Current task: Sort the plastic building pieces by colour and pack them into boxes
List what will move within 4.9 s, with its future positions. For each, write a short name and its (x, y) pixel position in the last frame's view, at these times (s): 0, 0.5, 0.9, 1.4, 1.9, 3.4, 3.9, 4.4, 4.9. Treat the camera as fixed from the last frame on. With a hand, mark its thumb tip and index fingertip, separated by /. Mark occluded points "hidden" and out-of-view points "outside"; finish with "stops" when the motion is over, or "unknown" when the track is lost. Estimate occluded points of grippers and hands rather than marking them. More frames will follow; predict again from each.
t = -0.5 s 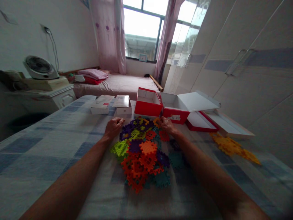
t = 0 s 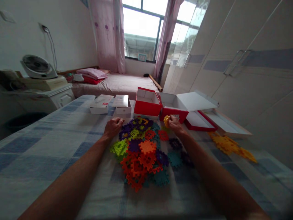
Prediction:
yellow open-frame plastic pieces: (167, 122) (224, 138) hidden hidden hidden hidden hidden hidden hidden
purple square plastic piece: (134, 145) (134, 145) (134, 145) (134, 145) (134, 145) hidden hidden hidden (116, 142)
left hand: (123, 120)/(125, 122) (123, 121)/(124, 122) (131, 124)/(132, 122) (131, 124)/(132, 126) (137, 127)/(140, 125) (153, 144)/(155, 136) (136, 133)/(137, 134) (125, 152)/(136, 150) (118, 135)/(121, 136)
right hand: (168, 120)/(164, 120) (229, 139)/(226, 136) (183, 127)/(178, 120) (149, 123)/(149, 124) (168, 123)/(167, 124) (227, 140)/(229, 134) (176, 146)/(173, 136) (154, 148)/(152, 142) (136, 136)/(136, 136)

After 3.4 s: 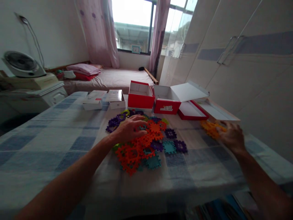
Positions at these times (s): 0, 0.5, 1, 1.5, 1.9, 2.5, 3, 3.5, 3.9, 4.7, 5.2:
yellow lattice piece: hidden hidden hidden hidden hidden (126, 123) (200, 125) hidden hidden hidden hidden
purple square plastic piece: hidden hidden hidden (110, 133) (112, 133) (116, 133) stops
left hand: (146, 134)/(148, 126) (130, 125)/(131, 125) (120, 142)/(130, 139) (112, 127)/(115, 128) (118, 130)/(121, 129) (106, 120)/(110, 116) (107, 118)/(109, 115) (108, 113)/(109, 114) (112, 113)/(115, 114) (106, 111)/(111, 114) (107, 111)/(113, 115)
right hand: (216, 126)/(218, 121) (168, 134)/(166, 126) (148, 137)/(146, 132) (131, 128)/(131, 128) (126, 128)/(130, 127) (130, 121)/(129, 118) (202, 122)/(200, 121) (226, 125)/(228, 124) (175, 130)/(173, 128) (171, 133)/(172, 131) (170, 133)/(170, 132)

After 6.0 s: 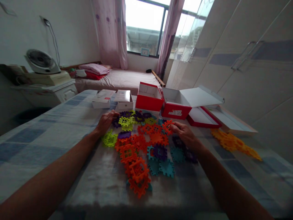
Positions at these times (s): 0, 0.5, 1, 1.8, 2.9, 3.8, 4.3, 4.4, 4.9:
bunch of orange square pieces: (168, 127) (156, 136) (157, 138) (169, 130) (202, 136) (202, 136) hidden hidden hidden
bunch of orange frame pieces: hidden hidden hidden hidden (167, 135) (158, 130) (180, 127) (196, 130) hidden
right hand: (170, 126)/(168, 130) (158, 139)/(161, 138) (158, 141)/(159, 137) (170, 127)/(170, 124) (172, 139)/(169, 134) (159, 129)/(159, 128) (185, 125)/(185, 123) (195, 126)/(197, 125) (187, 124)/(185, 122)

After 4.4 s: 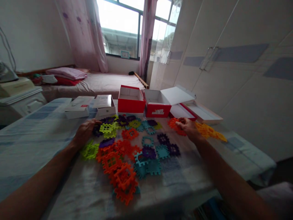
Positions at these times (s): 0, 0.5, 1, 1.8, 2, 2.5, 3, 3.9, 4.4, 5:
bunch of orange plastic pieces: (130, 134) (130, 134) (129, 133) (124, 138) (125, 138) (171, 123) hidden hidden hidden hidden
right hand: (175, 122)/(177, 120) (168, 121)/(167, 119) (132, 134)/(134, 131) (126, 149)/(126, 147) (126, 149)/(127, 147) (169, 122)/(169, 116) (159, 126)/(156, 123) (118, 147)/(120, 141) (126, 150)/(128, 142) (125, 151)/(125, 139)

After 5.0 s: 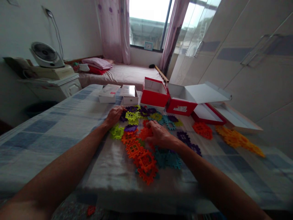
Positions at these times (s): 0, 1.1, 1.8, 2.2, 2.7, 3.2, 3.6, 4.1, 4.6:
bunch of red-orange frame pieces: (147, 124) (147, 124) (155, 115) (156, 136) (152, 136) (154, 131) (153, 128) (197, 121) hidden
right hand: (146, 139)/(147, 129) (175, 121)/(172, 118) (157, 113)/(153, 112) (156, 139)/(156, 136) (154, 138)/(154, 136) (153, 135)/(155, 135) (153, 129)/(152, 128) (194, 120)/(195, 118) (188, 129)/(186, 127)

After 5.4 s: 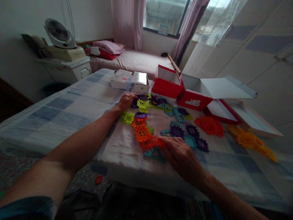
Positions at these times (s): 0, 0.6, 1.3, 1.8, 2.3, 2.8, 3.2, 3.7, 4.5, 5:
stack of orange window pieces: (157, 142) (206, 121) hidden hidden hidden hidden hidden hidden hidden hidden
stack of orange lattice pieces: (142, 134) (142, 134) (142, 134) (145, 131) (165, 119) (211, 115) hidden hidden hidden hidden
small stack of orange pieces: hidden (138, 123) (138, 123) (138, 123) (138, 123) (138, 123) (138, 123) (138, 123) (141, 119) (142, 116)
left hand: (136, 93)/(138, 99) (136, 95)/(137, 100) (136, 93)/(138, 99) (136, 93)/(138, 99) (137, 94)/(138, 100) (124, 87)/(128, 91) (126, 89)/(131, 94) (128, 89)/(132, 95) stops
right hand: (165, 149)/(158, 140) (214, 119)/(209, 116) (155, 151)/(151, 136) (150, 140)/(145, 134) (173, 114)/(165, 122) (213, 117)/(211, 115) (180, 121)/(176, 117) (139, 130)/(141, 114) (149, 115)/(146, 110) (144, 118)/(145, 119)

